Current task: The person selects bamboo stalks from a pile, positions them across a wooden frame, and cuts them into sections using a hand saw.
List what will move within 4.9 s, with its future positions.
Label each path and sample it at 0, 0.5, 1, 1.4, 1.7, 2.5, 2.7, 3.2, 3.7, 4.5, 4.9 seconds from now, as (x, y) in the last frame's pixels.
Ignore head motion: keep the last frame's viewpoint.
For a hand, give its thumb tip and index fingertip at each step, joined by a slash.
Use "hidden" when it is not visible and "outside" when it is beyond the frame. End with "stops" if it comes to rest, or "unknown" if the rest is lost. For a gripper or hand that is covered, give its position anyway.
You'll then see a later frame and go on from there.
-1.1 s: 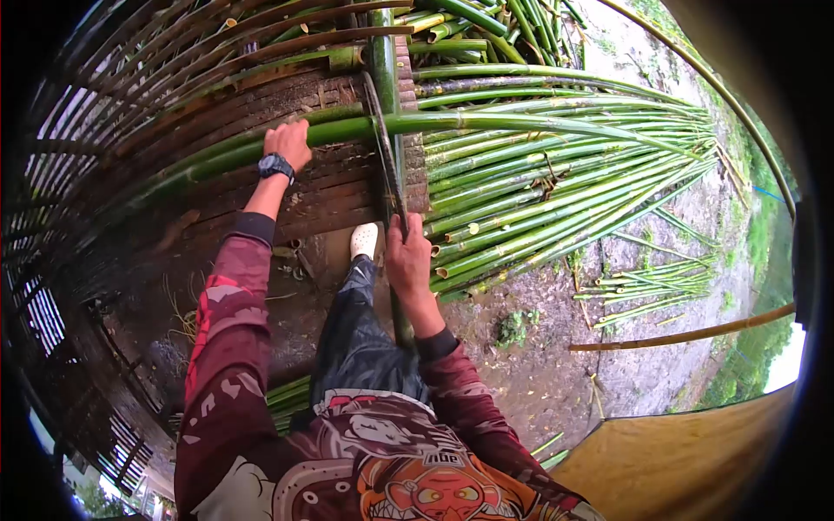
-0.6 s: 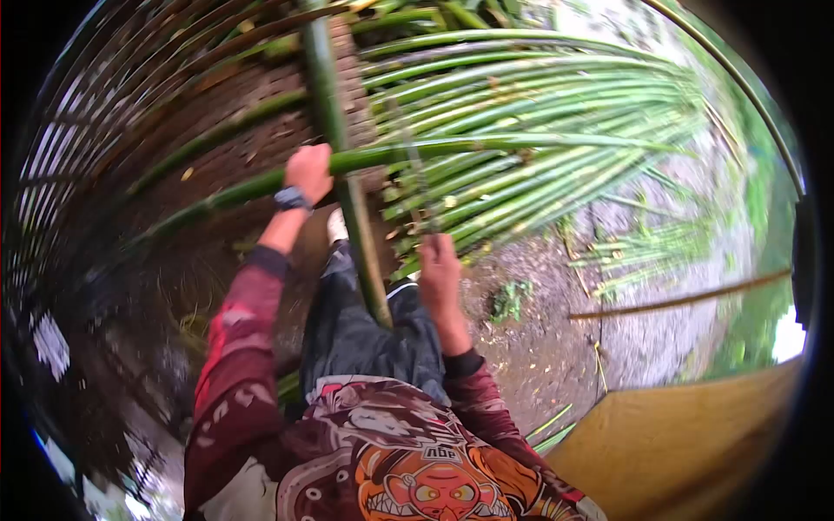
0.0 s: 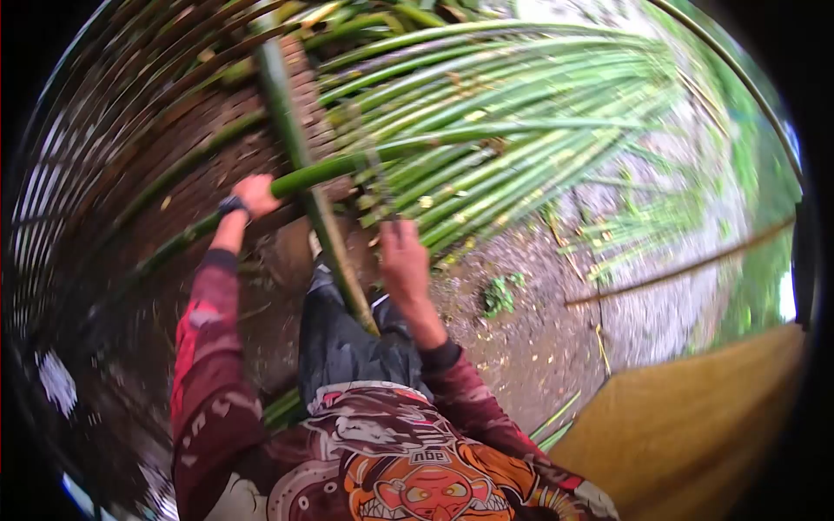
long green bamboo stalk: (349, 163) (328, 173) (329, 173) (327, 174) (328, 174) (327, 173) (322, 163) (324, 166) (325, 161) (323, 160) (321, 153)
metal bow saw: (373, 169) (366, 194) (353, 153) (346, 141) (346, 145) (356, 166) (347, 146) (357, 144) (362, 162) (351, 132) (345, 119)
left hand: (283, 198)/(270, 191) (275, 201)/(264, 193) (275, 201)/(266, 191) (273, 199)/(265, 191) (274, 199)/(266, 191) (276, 199)/(267, 191) (272, 193)/(264, 178) stops
right hand: (384, 228)/(387, 229) (388, 253)/(391, 259) (372, 203)/(375, 210) (359, 174)/(364, 180) (358, 184)/(365, 190) (374, 223)/(380, 232) (357, 191)/(363, 199) (369, 196)/(375, 207) (381, 218)/(387, 227) (368, 187)/(374, 199) (363, 170)/(369, 181)

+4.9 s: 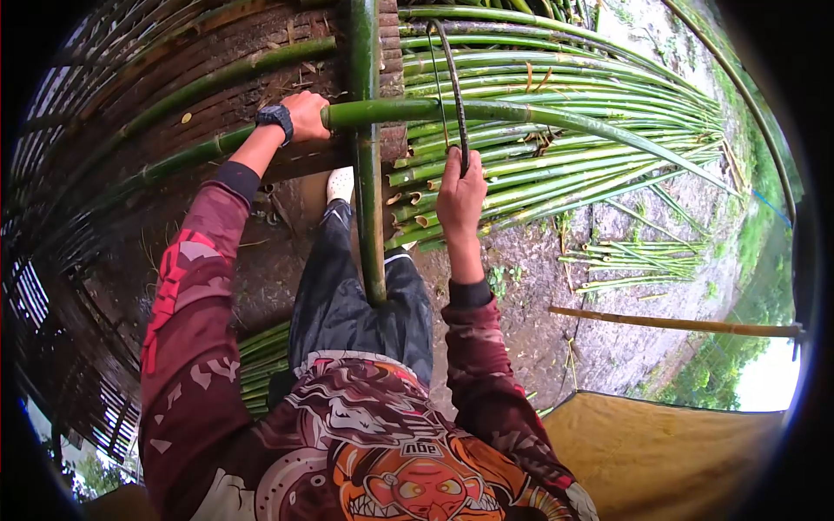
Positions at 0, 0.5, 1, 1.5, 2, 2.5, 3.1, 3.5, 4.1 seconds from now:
metal bow saw: (452, 91) (459, 102) (448, 109) (452, 105) (478, 151) (451, 86) (464, 99) (453, 96) (476, 106)
left hand: (324, 131)/(321, 119) (325, 129)/(322, 116) (308, 133)/(304, 120) (315, 134)/(306, 121) (324, 140)/(308, 122) (321, 136)/(308, 118) (316, 138)/(309, 115) (316, 132)/(306, 111) (315, 144)/(310, 121)
right hand: (456, 155)/(455, 166) (465, 146)/(465, 162) (455, 164)/(455, 181) (458, 171)/(456, 183) (490, 219)/(487, 232) (456, 146)/(456, 158) (470, 138)/(472, 153) (457, 167)/(456, 178) (481, 152)/(476, 168)

